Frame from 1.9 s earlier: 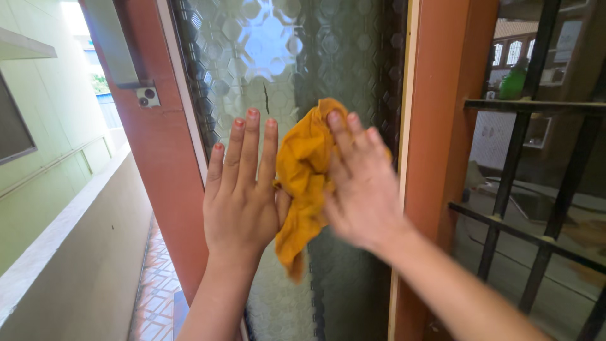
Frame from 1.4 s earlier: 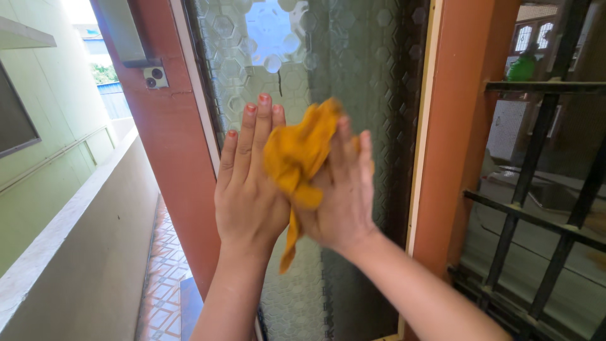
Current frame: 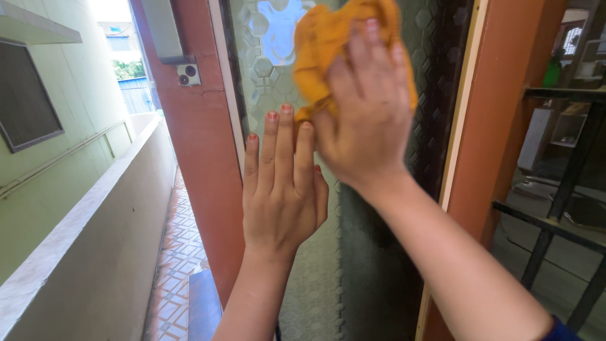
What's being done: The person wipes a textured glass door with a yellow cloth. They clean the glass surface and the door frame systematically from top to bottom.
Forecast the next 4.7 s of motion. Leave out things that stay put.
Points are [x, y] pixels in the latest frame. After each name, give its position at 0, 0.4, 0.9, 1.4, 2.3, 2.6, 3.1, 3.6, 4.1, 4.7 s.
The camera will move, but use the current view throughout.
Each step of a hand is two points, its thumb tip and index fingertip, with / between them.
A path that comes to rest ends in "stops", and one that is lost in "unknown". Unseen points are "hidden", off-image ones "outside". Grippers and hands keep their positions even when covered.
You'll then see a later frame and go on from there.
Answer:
yellow cloth: [336, 52] [320, 69] [327, 134] [312, 236] outside outside outside hidden hidden hidden
orange-framed textured glass shutter: [331, 133] [320, 143] [326, 157] [325, 157] [368, 188] [480, 203] outside outside hidden hidden
left hand: [308, 165]/[297, 120] [260, 205]/[240, 171] [256, 209]/[223, 179] [259, 212]/[202, 182] outside/[288, 293] outside outside outside unknown
right hand: [325, 100]/[335, 63] [312, 112]/[315, 74] [315, 176]/[319, 143] [291, 267]/[300, 252] outside/[409, 330] outside/[499, 304] outside outside unknown

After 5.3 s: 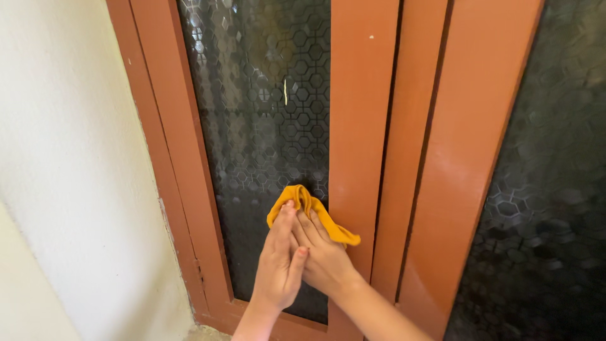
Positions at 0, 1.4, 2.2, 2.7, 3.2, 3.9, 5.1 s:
yellow cloth: [305, 207] [306, 167] [291, 86] [308, 89] [309, 122] [304, 104] [249, 14]
left hand: [305, 244]/[291, 206] [323, 190]/[304, 151] [300, 107]/[281, 59] [314, 116]/[303, 66] [315, 144]/[303, 96] [309, 127]/[292, 69] [248, 32]/outside
right hand: [292, 245]/[287, 215] [354, 120]/[358, 81] [363, 116]/[367, 81] [363, 118]/[367, 81] [366, 120]/[369, 82] [367, 122]/[370, 88] [360, 120]/[365, 86]

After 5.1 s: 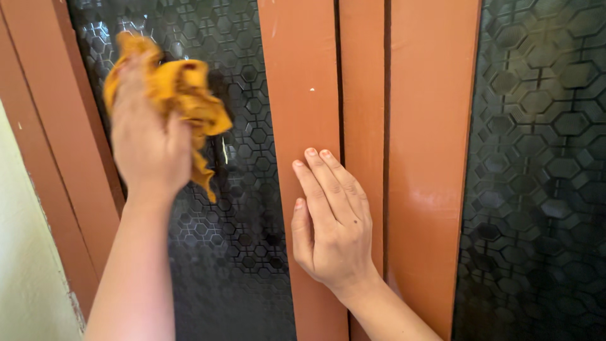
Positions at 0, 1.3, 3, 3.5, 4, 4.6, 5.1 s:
yellow cloth: [172, 95] [299, 199] hidden outside outside outside outside
orange-framed textured glass shutter: [199, 180] [199, 180] [117, 279] [8, 319] outside outside outside
left hand: [173, 113]/[143, 59] [310, 225]/[287, 177] outside outside outside outside outside
right hand: [304, 200]/[303, 162] [326, 220]/[353, 174] outside outside outside outside outside

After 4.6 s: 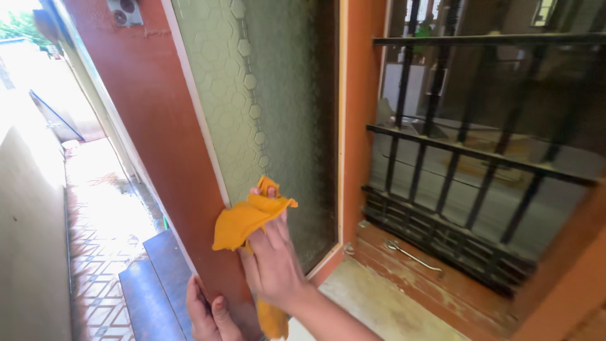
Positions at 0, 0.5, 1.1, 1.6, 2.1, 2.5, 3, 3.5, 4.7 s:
yellow cloth: [251, 220] [233, 238] [202, 154] [227, 245] [223, 244] [257, 244] [239, 194] [246, 269] [313, 242]
orange-framed textured glass shutter: [256, 104] [239, 110] [243, 113] [247, 116] [249, 116] [246, 120] [243, 115] [245, 115] [264, 224]
left hand: [216, 295]/[194, 273] [177, 279]/[163, 258] [179, 274]/[163, 258] [181, 276]/[167, 257] [181, 276]/[165, 257] [189, 276]/[165, 261] [197, 282]/[180, 266] [199, 284]/[183, 265] [280, 276]/[281, 252]
right hand: [245, 245]/[239, 214] [225, 268]/[222, 240] [183, 172]/[157, 156] [202, 270]/[184, 260] [207, 255]/[182, 246] [243, 256]/[214, 255] [212, 229]/[213, 196] [244, 300]/[233, 277] [310, 255]/[317, 230]

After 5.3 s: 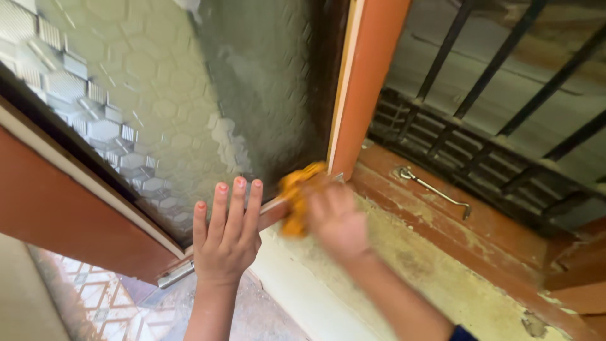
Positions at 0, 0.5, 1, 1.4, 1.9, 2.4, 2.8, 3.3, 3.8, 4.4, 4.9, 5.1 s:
yellow cloth: [301, 192] [279, 212] [308, 194] [282, 211] [273, 217] [280, 213] [235, 238] [211, 191] [272, 112] [232, 216] [1, 138] [131, 214]
left hand: [241, 215]/[255, 182] [244, 212]/[254, 182] [243, 214]/[253, 184] [242, 219]/[251, 188] [248, 221]/[249, 192] [233, 266]/[233, 238] [200, 282]/[191, 262] [212, 226]/[189, 200] [267, 165]/[263, 124] [223, 251]/[229, 220] [44, 217]/outside [144, 248]/[123, 225]
right hand: [309, 209]/[306, 181] [274, 240]/[283, 203] [303, 214]/[313, 180] [284, 228]/[280, 202] [271, 240]/[263, 219] [278, 237]/[285, 201] [240, 263]/[236, 222] [228, 222]/[202, 207] [278, 158]/[273, 129] [237, 241]/[233, 222] [44, 216]/outside [146, 248]/[122, 231]

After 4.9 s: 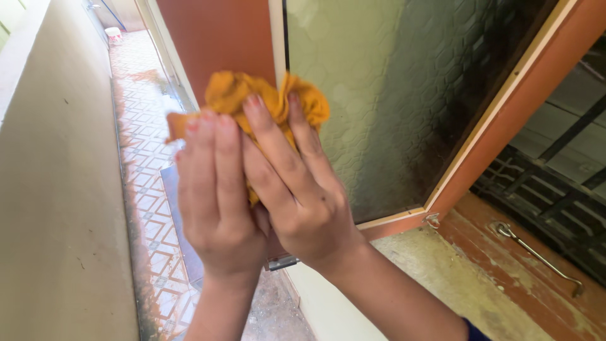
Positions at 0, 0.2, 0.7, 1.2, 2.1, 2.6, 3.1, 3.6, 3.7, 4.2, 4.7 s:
yellow cloth: [254, 106] [276, 190] [351, 216] [509, 164] [486, 115] [417, 221] outside hidden hidden hidden hidden
left hand: [248, 171]/[227, 136] [271, 222]/[265, 197] [345, 247]/[343, 223] [408, 225]/[404, 195] [397, 208]/[404, 184] [391, 211]/[400, 185] [489, 280]/[492, 251] outside outside unknown
right hand: [255, 170]/[246, 136] [282, 221]/[272, 201] [357, 249]/[348, 235] [521, 182]/[560, 141] [477, 164]/[492, 115] [408, 252]/[415, 223] outside unknown

